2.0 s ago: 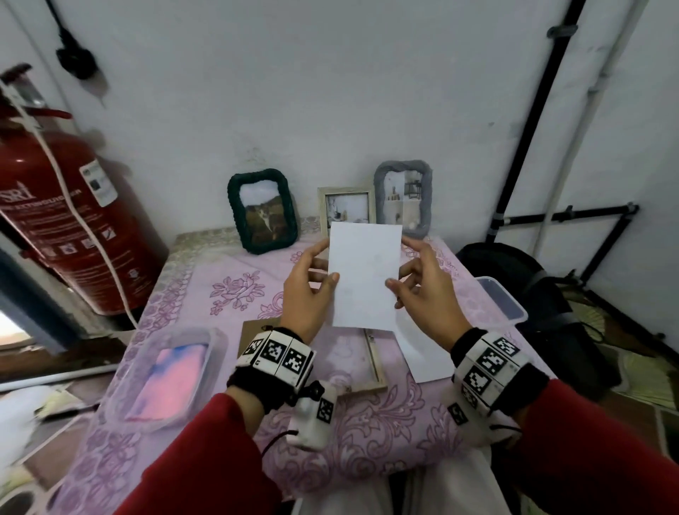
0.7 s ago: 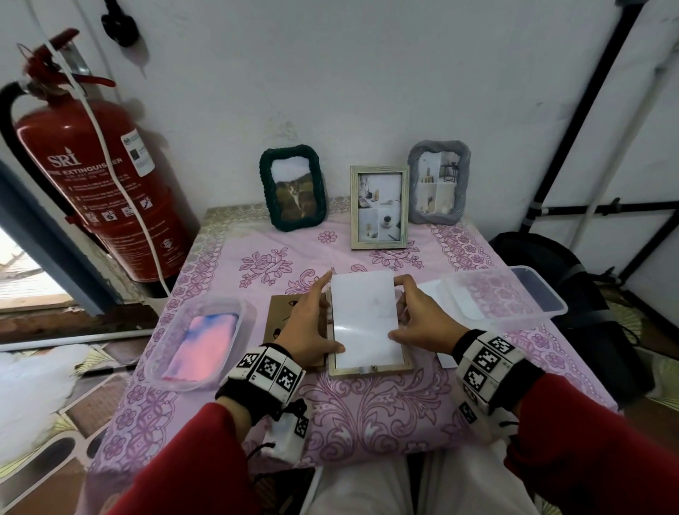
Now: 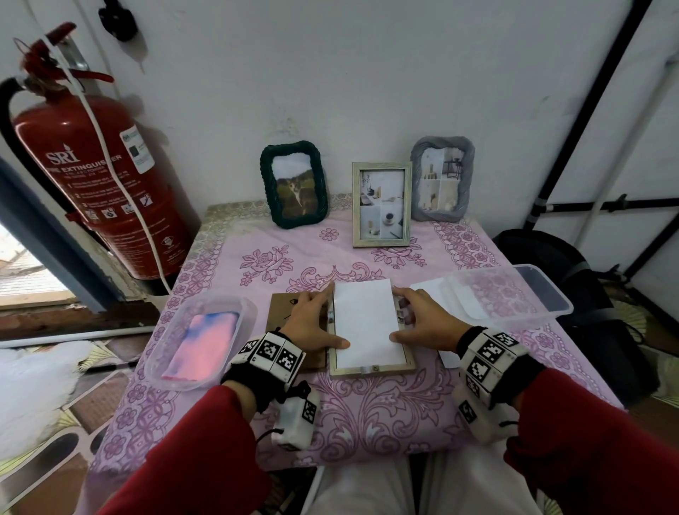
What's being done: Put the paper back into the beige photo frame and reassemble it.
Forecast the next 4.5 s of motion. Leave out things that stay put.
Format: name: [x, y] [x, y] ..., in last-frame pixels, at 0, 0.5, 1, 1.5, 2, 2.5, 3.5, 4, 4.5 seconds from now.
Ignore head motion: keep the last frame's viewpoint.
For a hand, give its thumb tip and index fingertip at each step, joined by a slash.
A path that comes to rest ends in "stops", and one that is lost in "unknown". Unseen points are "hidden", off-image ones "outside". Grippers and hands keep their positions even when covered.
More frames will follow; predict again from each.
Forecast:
brown frame backing board with stand: [294, 329] [294, 329] [294, 329] [298, 333] [299, 320] [301, 318] [355, 313] [369, 324] [369, 325]
left hand: [346, 344]/[330, 280] [346, 344]/[336, 297] [312, 312]/[308, 289] [305, 324]/[298, 302] [291, 297]/[279, 272] [291, 304]/[286, 269] [340, 311]/[322, 280] [351, 329]/[340, 306] [354, 338]/[332, 301]

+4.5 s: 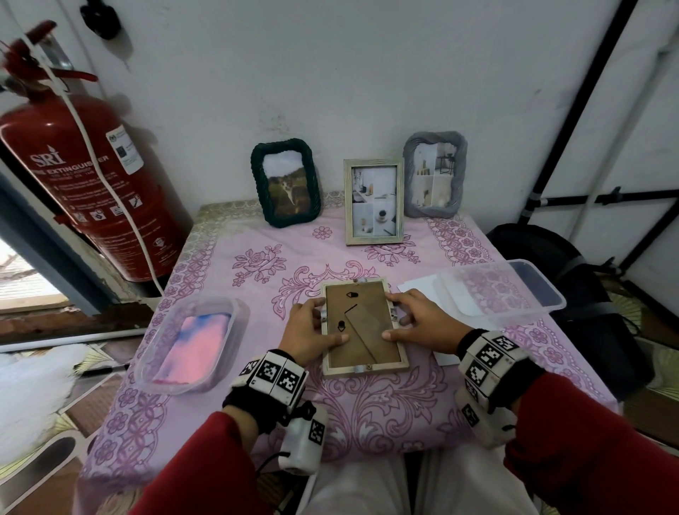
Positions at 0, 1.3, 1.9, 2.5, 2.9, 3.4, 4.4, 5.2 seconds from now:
left hand: [347, 337]/[325, 300] [335, 316]/[316, 312] [335, 322]/[320, 311] [334, 322]/[320, 311] [335, 322]/[322, 312] [334, 320]/[320, 312] [333, 324]/[329, 317] [338, 326]/[332, 311]
right hand: [383, 334]/[386, 293] [385, 314]/[392, 304] [386, 317]/[382, 298] [388, 318]/[394, 300] [388, 320]/[390, 303] [402, 315]/[385, 309] [399, 315]/[392, 313] [398, 315]/[388, 316]

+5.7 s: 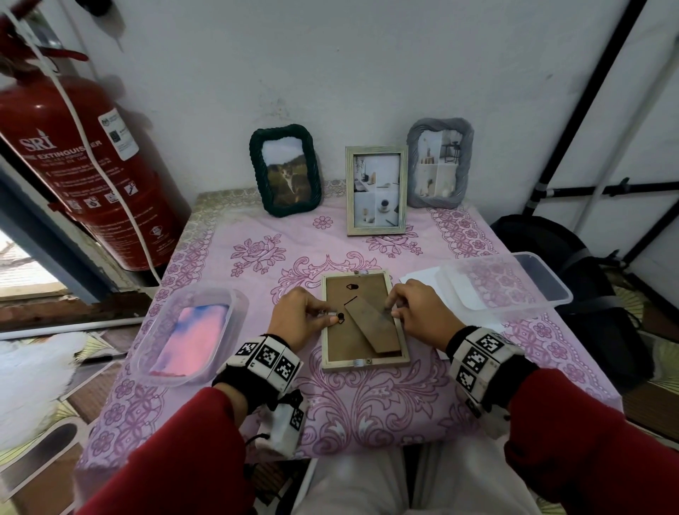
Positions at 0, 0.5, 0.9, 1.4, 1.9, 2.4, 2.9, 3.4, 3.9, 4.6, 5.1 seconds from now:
beige photo frame: [363, 319] [363, 319] [363, 319] [363, 319] [363, 319] [363, 319] [363, 319] [363, 319] [363, 319] [365, 315] [360, 265]
brown frame backing board with stand: [363, 317] [363, 317] [363, 317] [363, 317] [363, 317] [363, 317] [363, 317] [363, 317] [363, 317] [365, 314] [370, 270]
left hand: [336, 318]/[337, 308] [336, 313]/[336, 311] [315, 297]/[318, 290] [365, 373]/[362, 358] [363, 363]/[363, 355] [364, 368]/[354, 361] [361, 370]/[357, 359] [359, 369]/[361, 355] [359, 360]/[358, 345] [333, 312]/[326, 301] [362, 277]/[349, 244]
right hand: [398, 312]/[389, 308] [399, 311]/[387, 310] [385, 295]/[382, 279] [378, 292]/[359, 266] [380, 291]/[358, 271] [387, 293]/[368, 278] [388, 293]/[368, 281] [389, 292]/[365, 283] [388, 292]/[365, 283] [362, 312]/[348, 299] [366, 236]/[361, 225]

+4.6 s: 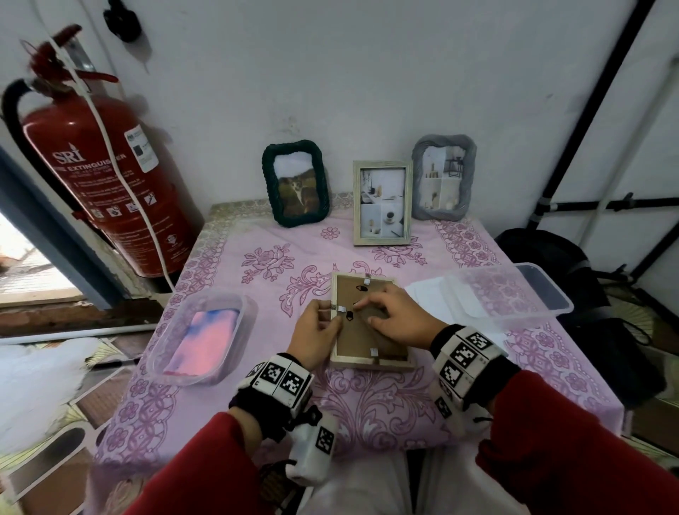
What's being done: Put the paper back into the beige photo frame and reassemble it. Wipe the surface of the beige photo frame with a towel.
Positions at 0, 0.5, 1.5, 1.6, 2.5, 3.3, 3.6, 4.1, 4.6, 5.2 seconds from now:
white photo paper with printed front: hidden hidden [366, 265] [361, 274] [352, 311] stops
beige photo frame: [370, 322] [366, 272] [366, 268] [361, 275] [353, 312] stops
brown frame backing board with stand: [370, 321] [376, 277] hidden hidden hidden hidden hidden hidden hidden hidden
pink and blue towel: [202, 342] [202, 342] [202, 342] [202, 342] [202, 342] [202, 342] [211, 339] [215, 266] [359, 307] [342, 307]
left hand: [339, 318]/[332, 307] [368, 283]/[355, 251] [339, 278]/[324, 243] [336, 284]/[320, 251] [329, 318]/[314, 288] [228, 308]/[222, 289] [221, 353]/[221, 323] [222, 282]/[214, 255] [362, 303]/[354, 297] [341, 345]/[332, 290]
right hand: [367, 318]/[354, 306] [372, 244]/[367, 234] [400, 232]/[402, 222] [384, 265]/[396, 236] [376, 313]/[376, 284] [375, 313]/[377, 284] [374, 313]/[376, 285] [374, 312]/[376, 285] [382, 303]/[376, 286] [339, 311]/[339, 282]

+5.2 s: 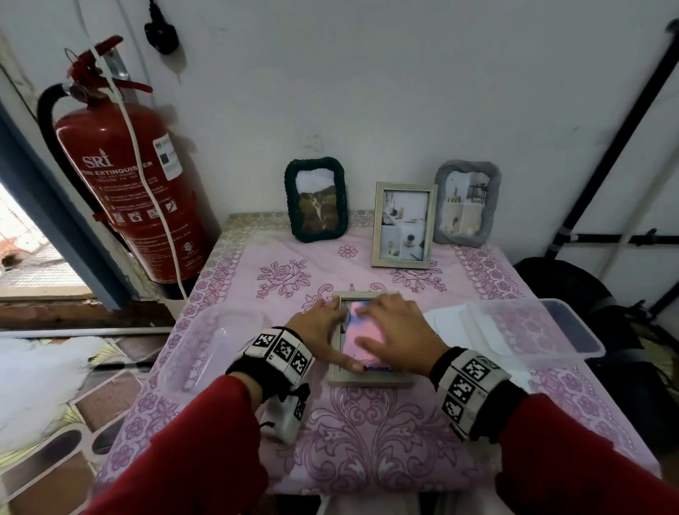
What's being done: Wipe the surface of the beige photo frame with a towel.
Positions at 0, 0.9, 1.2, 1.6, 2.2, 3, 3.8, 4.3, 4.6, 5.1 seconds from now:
pink and blue towel: [363, 334] [371, 335] [355, 310] [374, 343] [369, 348] [376, 334] [352, 309] [361, 344] [370, 310] [355, 316]
right hand: [357, 336]/[357, 305] [381, 343]/[375, 348] [367, 321]/[367, 327] [380, 346]/[374, 347] [376, 352]/[369, 353] [380, 338]/[375, 340] [367, 318]/[363, 324] [375, 353]/[356, 347] [384, 317]/[374, 316] [370, 327]/[350, 322]

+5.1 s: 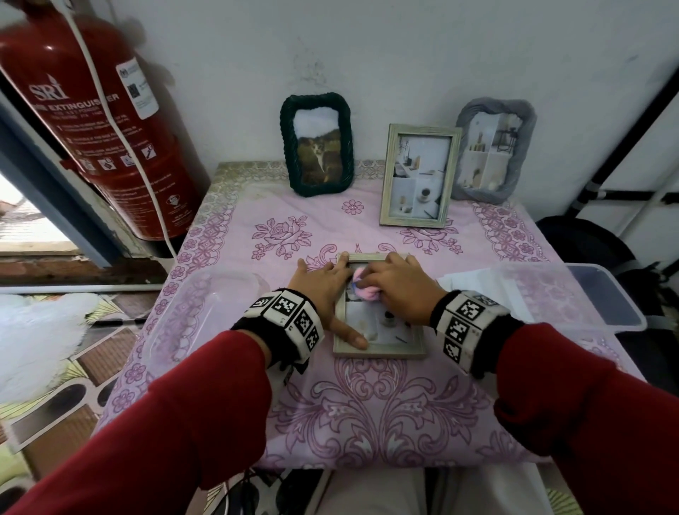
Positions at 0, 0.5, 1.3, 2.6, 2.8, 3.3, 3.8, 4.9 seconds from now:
pink and blue towel: [365, 284] [384, 287] [380, 303] [391, 300] [389, 303] [390, 289] [374, 289] [216, 324]
left hand: [364, 348]/[360, 264] [363, 348]/[355, 268] [362, 346]/[356, 268] [368, 290]/[366, 273] [362, 281]/[366, 259] [374, 304]/[358, 247] [359, 300]/[369, 255] [211, 332]/[218, 298]
right hand: [379, 292]/[357, 287] [393, 290]/[384, 284] [383, 316]/[373, 300] [401, 291]/[401, 258] [389, 293]/[393, 263] [401, 268]/[406, 254] [392, 270]/[387, 240] [400, 306]/[407, 279]

